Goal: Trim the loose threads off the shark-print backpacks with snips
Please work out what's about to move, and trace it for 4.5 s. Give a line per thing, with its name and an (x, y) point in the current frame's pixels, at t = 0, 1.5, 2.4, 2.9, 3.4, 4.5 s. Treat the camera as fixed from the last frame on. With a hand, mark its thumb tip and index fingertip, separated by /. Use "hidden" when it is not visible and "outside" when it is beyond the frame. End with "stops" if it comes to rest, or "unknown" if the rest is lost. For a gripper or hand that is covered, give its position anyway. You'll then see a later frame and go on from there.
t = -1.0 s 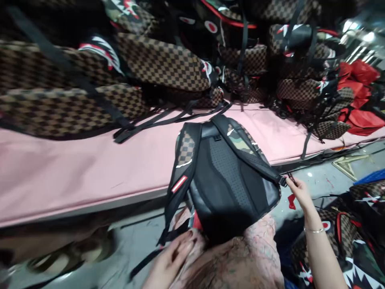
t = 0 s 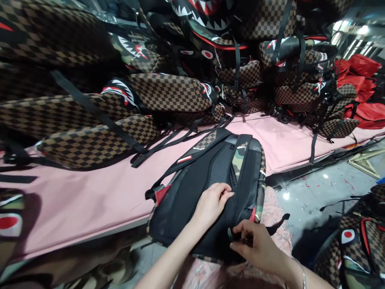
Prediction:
checkered and camo shark-print backpack: (212, 193) (220, 189) stops
thread snips with red ribbon: (245, 237) (250, 223) (242, 211) (259, 198) (241, 233) (245, 203)
left hand: (231, 192)/(231, 193) (226, 229)/(221, 218) (226, 216)/(226, 219) (220, 206)/(221, 217) (240, 198)/(229, 212) (231, 197)/(230, 202)
right hand: (233, 247)/(232, 236) (234, 235)/(234, 233) (250, 208)/(250, 213) (255, 208)/(251, 202) (244, 223)/(241, 228) (246, 204)/(246, 203)

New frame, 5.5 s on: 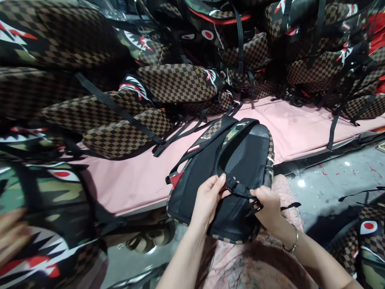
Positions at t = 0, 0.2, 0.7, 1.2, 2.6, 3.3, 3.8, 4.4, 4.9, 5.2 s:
thread snips with red ribbon: (256, 206) (253, 206) (252, 208) (253, 208) (258, 191) (254, 194) (255, 191) (259, 190) (250, 193) (251, 171)
left hand: (227, 176)/(226, 182) (225, 183)/(222, 186) (237, 197)/(237, 202) (228, 182)/(235, 193) (244, 201)/(242, 196) (243, 200)/(241, 196) (241, 197)/(241, 194) (239, 184)/(234, 196) (235, 185)/(242, 189) (244, 191)/(244, 188)
right hand: (256, 196)/(251, 200) (254, 196)/(250, 201) (252, 198)/(249, 201) (254, 198)/(247, 199) (250, 189)/(251, 194) (250, 197)/(252, 195) (247, 199)/(248, 185) (247, 197)/(250, 191) (255, 186)/(246, 189) (241, 178)/(247, 184)

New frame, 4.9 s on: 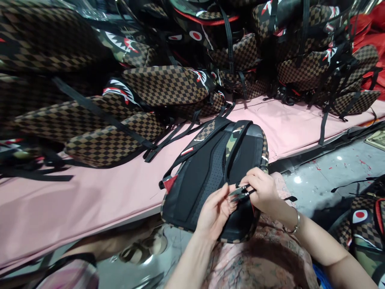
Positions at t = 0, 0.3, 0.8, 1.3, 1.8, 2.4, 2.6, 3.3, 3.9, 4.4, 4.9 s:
thread snips with red ribbon: (245, 191) (245, 170) (244, 174) (250, 181) (251, 185) (249, 185) (250, 186) (250, 187) (251, 185) (254, 183) (252, 187)
left hand: (231, 185)/(237, 188) (239, 190)/(239, 188) (237, 187)/(238, 189) (237, 183)/(230, 194) (237, 183)/(231, 194) (237, 183)/(231, 194) (237, 183)/(232, 193) (238, 183)/(232, 194) (237, 183)/(234, 191) (244, 192)/(239, 189) (243, 194)/(240, 188)
right hand: (250, 184)/(241, 188) (236, 178)/(243, 183) (234, 181)/(240, 183) (256, 180)/(251, 178) (254, 186)/(251, 181) (253, 187)/(251, 184) (253, 186)/(251, 184) (251, 187)/(251, 186) (255, 185)/(252, 187) (254, 187)/(251, 185) (248, 187)/(242, 184)

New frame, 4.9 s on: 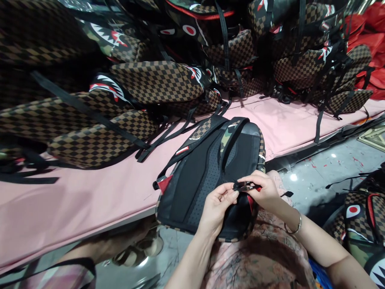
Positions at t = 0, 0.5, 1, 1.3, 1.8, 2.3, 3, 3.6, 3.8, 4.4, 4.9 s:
thread snips with red ribbon: (250, 186) (247, 179) (247, 190) (268, 166) (252, 186) (252, 187) (259, 179) (255, 200) (269, 196) (254, 214) (238, 201)
left hand: (240, 193)/(237, 187) (238, 190)/(237, 188) (239, 193)/(237, 188) (239, 193)/(237, 189) (240, 194)/(238, 190) (240, 194)/(239, 191) (238, 193)/(238, 190) (219, 192)/(224, 195) (236, 212)/(243, 208) (168, 206)/(176, 205) (222, 210)/(223, 201)
right hand: (246, 185)/(239, 183) (244, 178)/(243, 186) (247, 184)/(239, 187) (253, 172)/(251, 176) (256, 187)/(254, 186) (255, 188)/(253, 185) (260, 180)/(255, 179) (251, 203)/(252, 207) (257, 207)/(261, 215) (248, 216)/(250, 218) (238, 206)/(232, 198)

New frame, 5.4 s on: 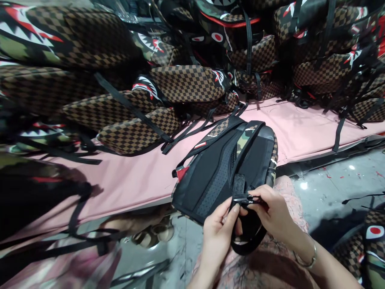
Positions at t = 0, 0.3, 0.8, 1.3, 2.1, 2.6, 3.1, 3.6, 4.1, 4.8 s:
checkered and camo shark-print backpack: (227, 174) (228, 175) (228, 175) (228, 174) (226, 177) (222, 181) (235, 152) (239, 138) (248, 133) (242, 128)
thread snips with red ribbon: (251, 200) (265, 191) (259, 186) (252, 200) (287, 168) (276, 151) (320, 137) (240, 190) (237, 197) (313, 120)
left hand: (242, 207)/(243, 201) (239, 210)/(241, 219) (237, 209)/(239, 201) (237, 208)/(238, 199) (169, 210)/(179, 226) (195, 198)/(193, 197) (190, 176)/(186, 170) (146, 107)/(122, 55) (231, 64)/(221, 73) (161, 103)/(173, 81)
right hand: (253, 201)/(249, 199) (255, 196)/(254, 190) (256, 193)/(253, 184) (256, 201)/(251, 200) (286, 170)/(284, 167) (269, 151)/(270, 148) (296, 131)/(297, 119) (244, 174)/(248, 157) (249, 181)/(245, 163) (306, 111)/(303, 101)

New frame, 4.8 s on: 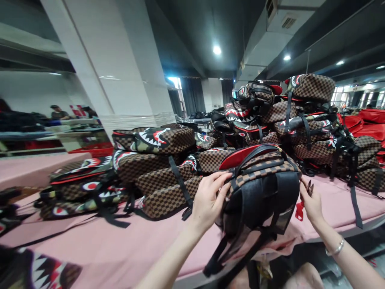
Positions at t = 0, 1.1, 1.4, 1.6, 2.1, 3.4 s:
checkered and camo shark-print backpack: (260, 197) (255, 192) (253, 190) (253, 189) (254, 189) (252, 194)
thread snips with red ribbon: (309, 189) (285, 183) (269, 186) (269, 185) (263, 185) (268, 193)
left hand: (227, 187)/(231, 176) (245, 173)/(246, 180) (242, 171)/(242, 177) (243, 172)/(243, 177) (245, 171)/(245, 176) (232, 182)/(233, 174)
right hand: (302, 183)/(299, 175) (285, 176)/(277, 170) (271, 190)/(273, 182) (267, 188)/(267, 182) (260, 187)/(261, 187) (268, 191)/(266, 172)

